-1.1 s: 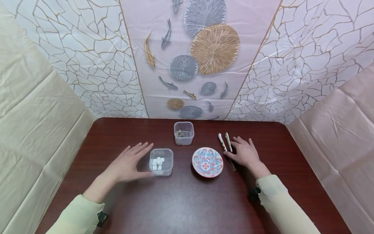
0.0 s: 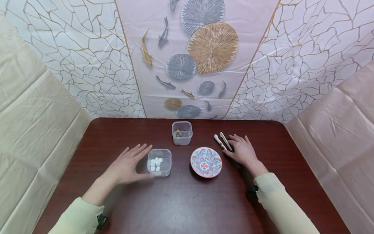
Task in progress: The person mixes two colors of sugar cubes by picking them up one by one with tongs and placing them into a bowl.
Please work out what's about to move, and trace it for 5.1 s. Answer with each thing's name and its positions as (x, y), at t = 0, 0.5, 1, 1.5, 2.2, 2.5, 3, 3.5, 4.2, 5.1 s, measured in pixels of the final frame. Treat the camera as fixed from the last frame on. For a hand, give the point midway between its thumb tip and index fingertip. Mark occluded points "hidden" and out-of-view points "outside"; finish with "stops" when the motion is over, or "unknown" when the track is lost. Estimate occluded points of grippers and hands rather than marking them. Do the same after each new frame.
metal tongs with white paw tips: (226, 146) (227, 146) (226, 146) (227, 141) (228, 136) (229, 136) (230, 137) (231, 138) (230, 139) (211, 142)
right hand: (229, 145) (230, 146) (231, 146) (230, 143) (230, 136) (229, 137) (231, 137) (231, 137) (230, 138) (212, 143)

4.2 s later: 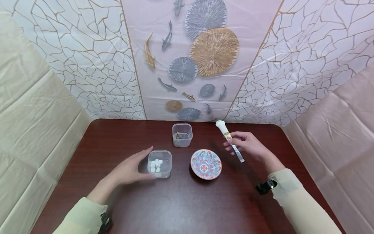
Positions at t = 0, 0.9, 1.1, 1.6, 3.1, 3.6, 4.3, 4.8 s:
metal tongs with white paw tips: (230, 141) (212, 143) (206, 144) (189, 147) (172, 154) (168, 156) (166, 157) (173, 152)
right hand: (230, 140) (212, 145) (207, 146) (192, 149) (181, 153) (179, 155) (177, 155) (182, 152)

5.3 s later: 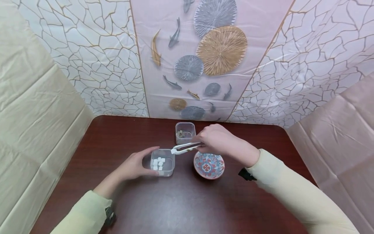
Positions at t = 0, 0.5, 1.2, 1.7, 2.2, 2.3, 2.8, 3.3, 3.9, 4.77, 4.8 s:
metal tongs with white paw tips: (193, 146) (216, 146) (218, 155) (217, 155) (206, 150) (202, 150) (182, 152) (171, 155) (167, 156) (169, 155) (170, 155)
white sugar cube: (173, 151) (196, 150) (201, 159) (211, 168) stops
right hand: (201, 147) (225, 148) (226, 157) (225, 158) (214, 151) (210, 151) (191, 153) (179, 155) (175, 157) (179, 156) (179, 156)

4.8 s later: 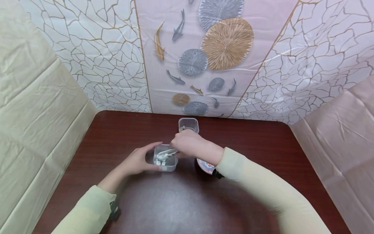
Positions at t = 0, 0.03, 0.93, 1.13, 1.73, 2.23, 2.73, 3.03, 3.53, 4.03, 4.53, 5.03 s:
metal tongs with white paw tips: (172, 151) (173, 151) (208, 144) (219, 146) (224, 154) (223, 154) (222, 153) (223, 153) (219, 148) (204, 144) (186, 148) (181, 150)
white sugar cube: (161, 157) (161, 157) (189, 146) (199, 147) (206, 156) (208, 161) stops
right hand: (182, 152) (182, 152) (218, 147) (227, 148) (235, 156) (233, 157) (230, 156) (230, 155) (225, 150) (211, 146) (195, 149) (191, 152)

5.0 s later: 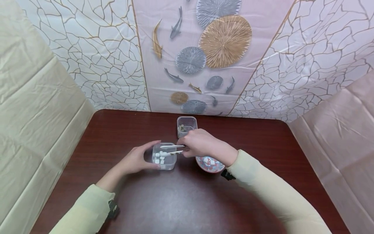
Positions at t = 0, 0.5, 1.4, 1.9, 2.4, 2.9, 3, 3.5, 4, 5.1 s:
metal tongs with white paw tips: (179, 149) (176, 149) (172, 150) (170, 150) (169, 150) (171, 148) (172, 148) (172, 152) (171, 153) (169, 154)
right hand: (189, 150) (186, 150) (183, 151) (180, 149) (180, 149) (180, 149) (181, 149) (182, 153) stops

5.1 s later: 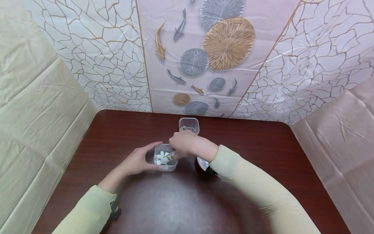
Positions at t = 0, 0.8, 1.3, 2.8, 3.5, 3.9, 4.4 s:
metal tongs with white paw tips: (171, 155) (172, 153) (169, 156) (183, 148) (214, 148) (229, 151) (227, 154)
white sugar cube: (164, 162) (164, 162) (165, 162) (163, 150) (193, 149) (209, 151) (209, 155)
right hand: (182, 153) (182, 152) (179, 154) (195, 148) (225, 150) (239, 155) (236, 156)

